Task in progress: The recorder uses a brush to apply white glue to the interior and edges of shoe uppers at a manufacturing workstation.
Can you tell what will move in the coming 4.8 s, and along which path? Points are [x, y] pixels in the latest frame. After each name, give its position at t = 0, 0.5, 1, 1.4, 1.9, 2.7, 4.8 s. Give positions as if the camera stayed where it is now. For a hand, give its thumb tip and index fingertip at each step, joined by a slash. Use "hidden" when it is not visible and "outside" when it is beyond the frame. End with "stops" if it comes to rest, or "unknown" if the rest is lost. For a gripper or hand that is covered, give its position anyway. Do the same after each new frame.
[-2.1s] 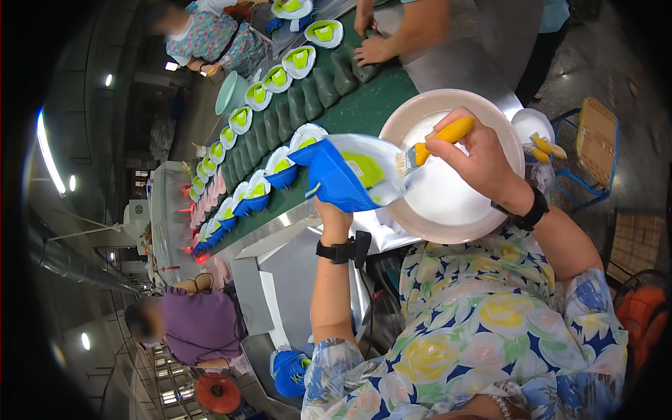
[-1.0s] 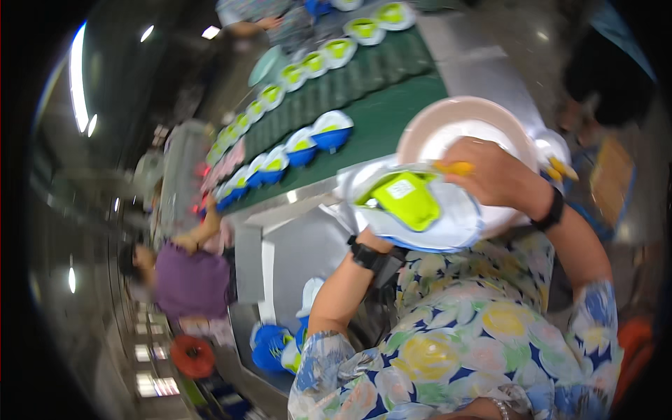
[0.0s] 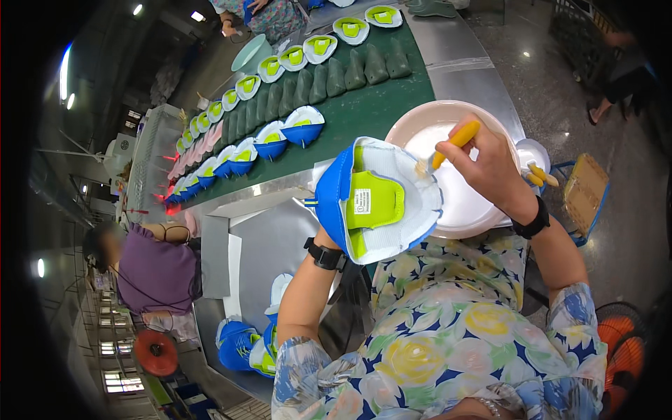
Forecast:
yellow-handled glue brush: [449, 147] [465, 176] [485, 175] [474, 195] [476, 195] [479, 182] [466, 144]
blue shoe upper with lime tongue: [376, 199] [330, 124] [315, 128] stops
blue shoe upper with lime tongue: hidden hidden hidden hidden hidden [286, 250] [362, 138]
left hand: [355, 182]/[368, 167] [323, 134]/[328, 129] [308, 179]/[313, 178] [403, 269]/[392, 265] [337, 258]/[334, 256] [282, 257]/[273, 244] [366, 128]/[358, 108]
right hand: [441, 149]/[455, 140] [465, 174]/[471, 167] [493, 162]/[492, 159] [477, 189]/[478, 178] [482, 185]/[482, 177] [483, 170]/[482, 164] [453, 145]/[464, 146]

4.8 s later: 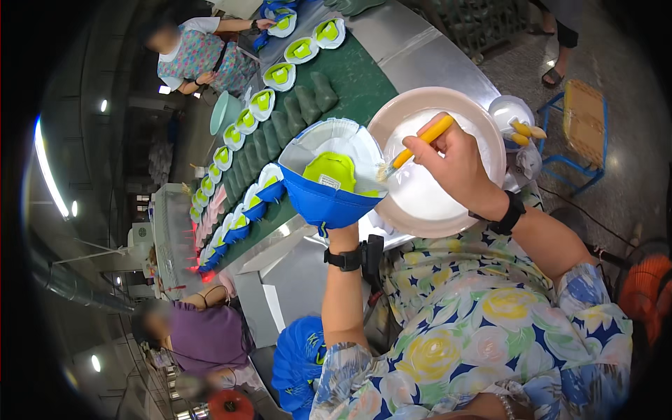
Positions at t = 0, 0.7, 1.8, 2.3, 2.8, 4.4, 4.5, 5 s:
yellow-handled glue brush: [417, 145] [396, 204] [407, 201] [403, 150] [480, 155] [469, 193] [468, 192] [465, 188]
blue shoe upper with lime tongue: [331, 173] [385, 239] [365, 226] [336, 219] [325, 144] [299, 163] stops
blue shoe upper with lime tongue: hidden hidden hidden hidden hidden [286, 228] [289, 228] [328, 255]
blue shoe upper with lime tongue: hidden hidden hidden hidden hidden [277, 198] [277, 192] [297, 201]
blue shoe upper with lime tongue: hidden hidden hidden hidden hidden [331, 196] [334, 191] [378, 131]
left hand: [329, 164]/[318, 146] [359, 201]/[375, 188] [333, 210]/[344, 187] [308, 206]/[318, 186] [331, 156]/[321, 158] [298, 257]/[293, 241] [307, 254]/[304, 240] [301, 246]/[304, 253]
right hand: [403, 152]/[418, 147] [399, 221]/[395, 205] [415, 201]/[400, 197] [400, 156]/[408, 146] [485, 148]/[483, 140] [471, 189]/[470, 179] [471, 189]/[470, 179] [466, 182]/[466, 173]

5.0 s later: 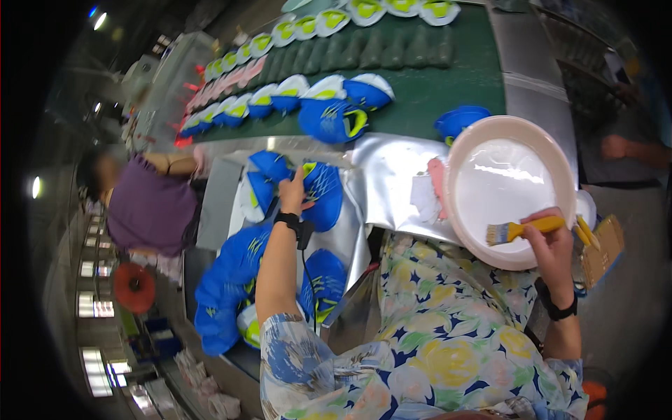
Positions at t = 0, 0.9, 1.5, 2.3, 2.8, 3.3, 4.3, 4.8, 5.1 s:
yellow-handled glue brush: [525, 229] [531, 189] [551, 172] [538, 197] [556, 213] [541, 190] [547, 180] [559, 211] [559, 222]
blue shoe upper with lime tongue: [320, 195] [399, 172] [457, 148] [493, 182] [498, 240] [493, 217] [476, 208] [389, 89] [394, 85]
blue shoe upper with lime tongue: [333, 121] [333, 121] [333, 121] [333, 121] [333, 121] [333, 121] [333, 121] [333, 121] [314, 135]
left hand: [302, 171]/[297, 179] [351, 131]/[350, 118] [410, 127]/[410, 112] [437, 143]/[444, 127] [476, 204]/[493, 211] [454, 181]/[471, 179] [419, 165]/[429, 149] [367, 107]/[361, 94] [317, 132]/[302, 125]
right hand: [530, 225]/[533, 219] [525, 197]/[530, 189] [550, 165]/[553, 167] [540, 199]/[541, 182] [544, 228]/[560, 210] [537, 192]/[543, 180] [539, 184]/[550, 178] [565, 209]/[568, 201] [566, 218]/[570, 211]

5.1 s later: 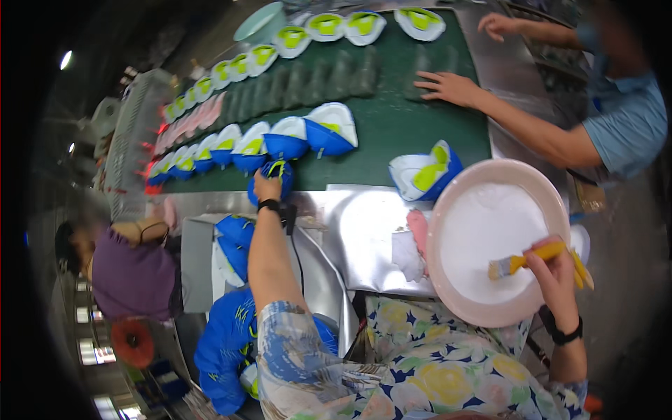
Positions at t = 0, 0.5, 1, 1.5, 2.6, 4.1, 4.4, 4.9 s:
yellow-handled glue brush: [525, 260] [468, 260] [560, 214] [546, 226] [537, 258] [540, 260] [542, 269] [534, 270]
blue shoe upper with lime tongue: [271, 181] [271, 176] [416, 218] [444, 207] [461, 285] [358, 139] [345, 125] [369, 132]
blue shoe upper with lime tongue: [424, 172] [424, 172] [424, 172] [424, 172] [424, 172] [424, 172] [424, 172] [400, 174]
left hand: [274, 176]/[259, 170] [243, 181]/[264, 163] [357, 173]/[363, 142] [412, 189]/[413, 157] [442, 240]/[458, 229] [344, 146]/[350, 143] [325, 148]/[315, 142] [389, 178]/[396, 154]
right hand: [533, 256]/[538, 246] [464, 276]/[468, 264] [560, 220]/[564, 210] [551, 222]/[551, 216] [522, 276]/[538, 263] [543, 255]/[547, 249] [545, 263]/[550, 256] [535, 267]/[539, 258]

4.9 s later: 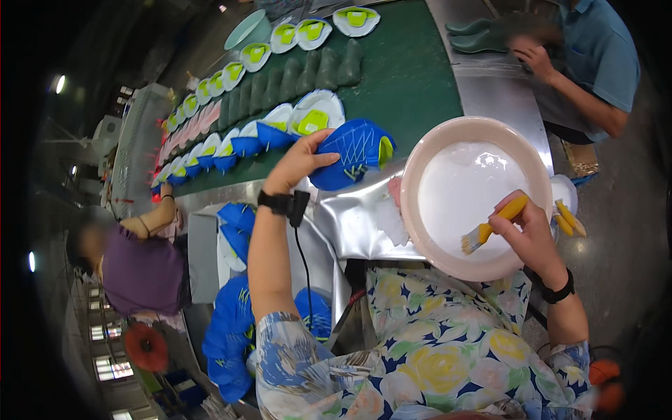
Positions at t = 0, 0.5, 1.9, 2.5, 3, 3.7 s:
yellow-handled glue brush: [494, 225] [474, 199] [501, 179] [495, 178] [503, 180] [532, 221]
blue shoe upper with lime tongue: [352, 153] [355, 183] [420, 177] [414, 168] [406, 159] [424, 230]
left hand: [340, 158]/[347, 136] [350, 164]/[334, 160] [406, 169]/[370, 123] [405, 184]/[343, 139] [388, 172]/[333, 143] [379, 186]/[382, 160]
right hand: [494, 222]/[498, 213] [471, 200]/[479, 193] [498, 173]/[505, 172] [496, 172]/[500, 173] [516, 171]/[508, 171] [523, 232]/[534, 215]

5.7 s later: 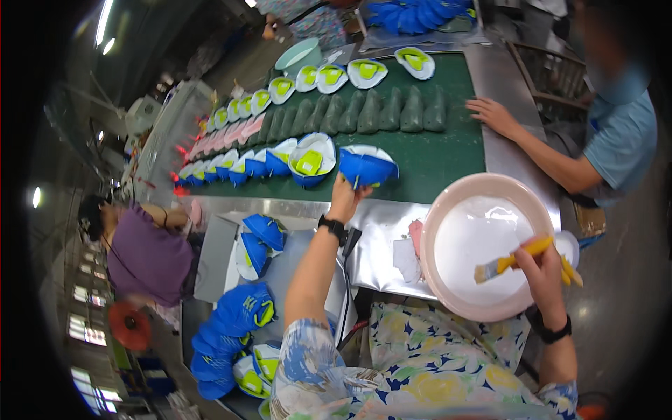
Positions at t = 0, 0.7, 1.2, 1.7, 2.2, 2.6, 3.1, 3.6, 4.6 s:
yellow-handled glue brush: [512, 259] [506, 280] [477, 248] [520, 237] [531, 216] [505, 238] [526, 252] [507, 235] [508, 239]
blue shoe upper with lime tongue: [368, 166] [348, 155] stops
blue shoe upper with lime tongue: [265, 231] [254, 260] [339, 266] [349, 259] [458, 255] [447, 212] [471, 285] [503, 314] [430, 261]
left hand: [357, 170]/[356, 162] [274, 243]/[268, 238] [313, 280]/[302, 265] [311, 231]/[313, 210] [389, 214]/[393, 191] [386, 186]/[382, 166] [408, 220]/[426, 216] [409, 247]/[430, 230] [384, 224]/[389, 203]
right hand: [520, 252]/[525, 247] [512, 271]/[516, 265] [477, 249]/[482, 240] [513, 244]/[520, 237] [526, 218]/[534, 211] [510, 230]/[510, 231] [518, 263]/[529, 247] [499, 239]/[509, 230] [504, 240]/[516, 236]

